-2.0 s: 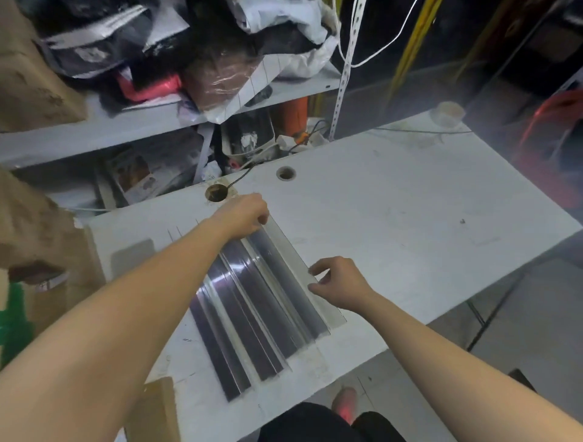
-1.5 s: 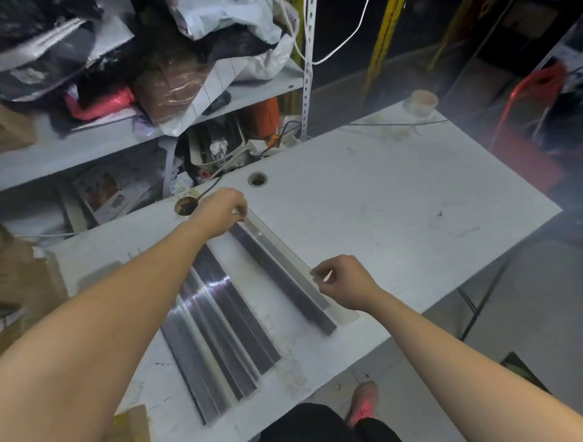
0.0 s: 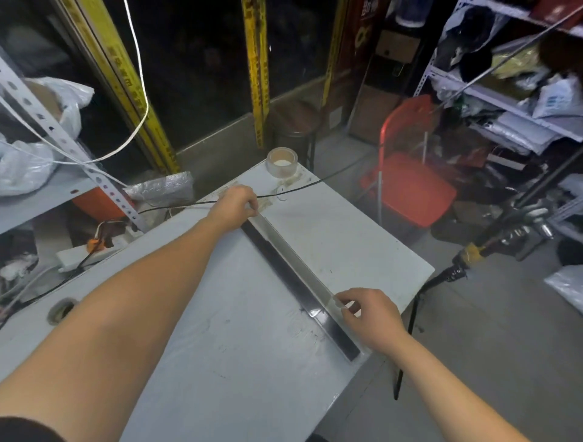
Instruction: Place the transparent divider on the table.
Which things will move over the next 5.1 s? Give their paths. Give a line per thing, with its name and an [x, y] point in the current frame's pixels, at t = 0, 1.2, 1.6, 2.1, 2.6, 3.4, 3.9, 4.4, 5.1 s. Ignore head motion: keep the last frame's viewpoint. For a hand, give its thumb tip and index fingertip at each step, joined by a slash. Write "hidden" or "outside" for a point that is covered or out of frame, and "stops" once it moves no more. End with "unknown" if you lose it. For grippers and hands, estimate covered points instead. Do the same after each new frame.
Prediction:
transparent divider with dark strip: [299, 278] [299, 264] stops
transparent divider with dark strip: outside outside outside outside outside outside outside outside [194, 434]
left hand: [254, 214]/[252, 211] [254, 209]/[254, 190] [201, 268]/[184, 242] outside outside outside outside outside [102, 361]/[100, 350]
right hand: [341, 303]/[330, 301] [347, 295]/[344, 274] [328, 320]/[318, 292] outside outside outside outside outside outside

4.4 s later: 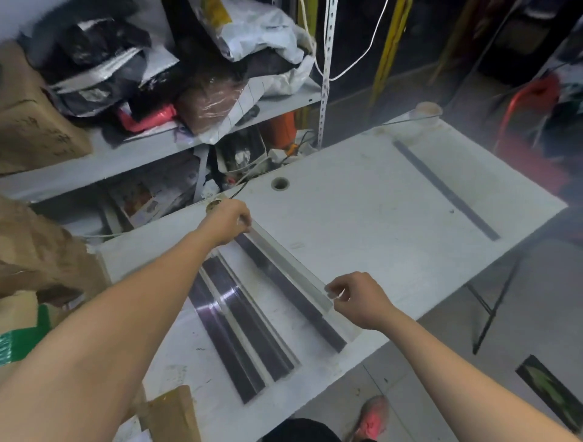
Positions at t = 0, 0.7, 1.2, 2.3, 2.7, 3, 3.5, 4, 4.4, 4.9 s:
transparent divider with dark strip: [291, 284] [397, 247] [408, 220] [409, 212] [405, 207] stops
left hand: [249, 230]/[248, 226] [368, 179]/[366, 174] [384, 156]/[382, 153] [378, 155]/[379, 140] [367, 166]/[353, 149] [338, 218]/[317, 203] [247, 327]/[231, 327] [181, 349]/[164, 333] [190, 314]/[184, 289] [206, 265]/[217, 261]
right hand: [341, 299]/[326, 295] [475, 277]/[456, 268] [472, 238]/[456, 231] [463, 226]/[454, 215] [474, 209]/[461, 189] [457, 236]/[438, 213] [377, 289]/[351, 261] [281, 317]/[268, 286] [264, 322]/[259, 296] [263, 319]/[261, 305]

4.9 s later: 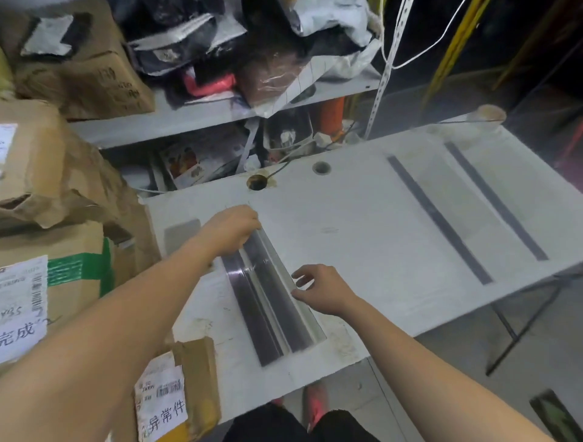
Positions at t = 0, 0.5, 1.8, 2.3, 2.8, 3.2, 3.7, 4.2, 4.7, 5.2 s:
transparent divider with dark strip: [284, 287] [286, 276] [405, 239] [396, 232] [399, 233] [391, 235] stops
left hand: [246, 231]/[256, 229] [255, 210]/[257, 208] [370, 171]/[370, 166] [367, 168]/[368, 163] [374, 164]/[376, 148] [370, 167]/[356, 164] [297, 233]/[283, 203] [228, 309]/[214, 290] [204, 298]/[198, 291] [212, 267]/[221, 244]
right hand: [294, 290]/[292, 278] [310, 295]/[304, 290] [457, 275]/[459, 277] [443, 259]/[440, 261] [438, 254]/[433, 250] [437, 256]/[436, 234] [421, 263]/[402, 226] [354, 281]/[326, 241] [299, 290]/[284, 254] [266, 300]/[268, 274]

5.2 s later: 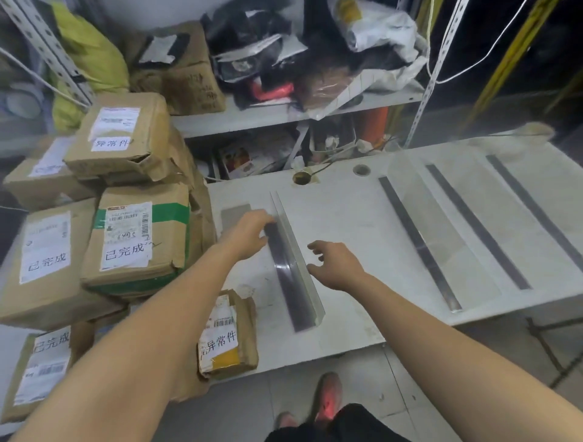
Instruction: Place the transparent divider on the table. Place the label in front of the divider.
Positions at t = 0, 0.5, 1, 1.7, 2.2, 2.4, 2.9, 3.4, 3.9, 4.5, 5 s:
transparent divider with dark strip: [293, 272] [294, 272] [304, 263] [350, 263] [356, 255] stops
left hand: [265, 233]/[273, 216] [272, 224]/[277, 225] [282, 201]/[283, 201] [339, 190]/[338, 186] [338, 182]/[338, 181] [337, 179]/[338, 178] [341, 178]/[342, 178] [339, 181]/[347, 166] [308, 184]/[309, 176] [256, 206]/[254, 189] [232, 233]/[233, 224]
right hand: [308, 264]/[310, 245] [307, 276]/[304, 260] [335, 284]/[325, 271] [386, 297]/[374, 279] [392, 283]/[380, 266] [391, 280]/[381, 263] [392, 277]/[381, 261] [386, 278]/[383, 262] [383, 268]/[387, 252] [361, 227]/[361, 212] [294, 213]/[290, 197]

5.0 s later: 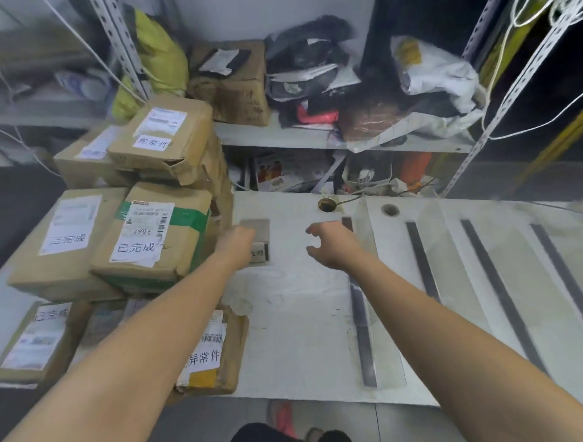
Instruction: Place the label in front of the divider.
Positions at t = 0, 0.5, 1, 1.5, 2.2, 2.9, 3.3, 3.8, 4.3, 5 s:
small label stand reading 待处理: [256, 252] [256, 252] [251, 240] [251, 231] [294, 196] [325, 209] [318, 215] [320, 222] stops
small label stand reading 异常件: hidden hidden [255, 250] [258, 247] [327, 216] [418, 216] [399, 205] [393, 207] [436, 211] outside
left hand: [244, 248]/[247, 239] [242, 247]/[251, 245] [242, 237]/[248, 232] [241, 229]/[246, 221] [286, 191]/[288, 181] [322, 202]/[323, 193] [313, 210]/[317, 204] [313, 216]/[318, 213] [344, 196]/[337, 184] [515, 216]/[498, 206]
right hand: [308, 244]/[308, 226] [301, 246]/[300, 237] [280, 251]/[275, 240] [268, 243]/[267, 237] [337, 211]/[334, 204] [427, 213]/[422, 205] [412, 203]/[410, 195] [405, 206]/[404, 199] [448, 207]/[445, 202] outside

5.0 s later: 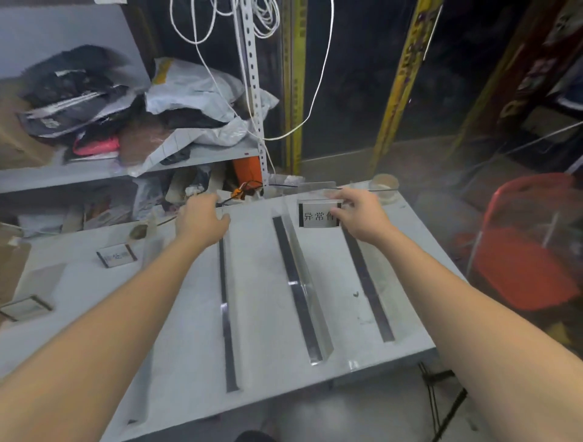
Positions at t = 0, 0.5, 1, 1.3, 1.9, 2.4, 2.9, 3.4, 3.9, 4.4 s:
small label stand reading 异常件: [320, 214] [326, 220] [321, 222] stops
small label stand reading 已完成: [25, 308] [25, 308] [25, 308] [25, 308] [25, 308] [25, 308] [25, 308] [27, 316] [21, 323] [30, 304]
left hand: [226, 215]/[218, 208] [253, 213]/[243, 199] [256, 215]/[244, 206] [255, 217]/[242, 207] [164, 245]/[147, 229] outside outside outside outside outside
right hand: [333, 208]/[331, 200] [337, 215]/[335, 211] [329, 216]/[327, 213] [332, 218]/[328, 217] [242, 221]/[238, 204] [74, 299]/[70, 280] [39, 306]/[37, 292] [29, 307]/[23, 309] [0, 316]/outside [4, 314]/[2, 301]

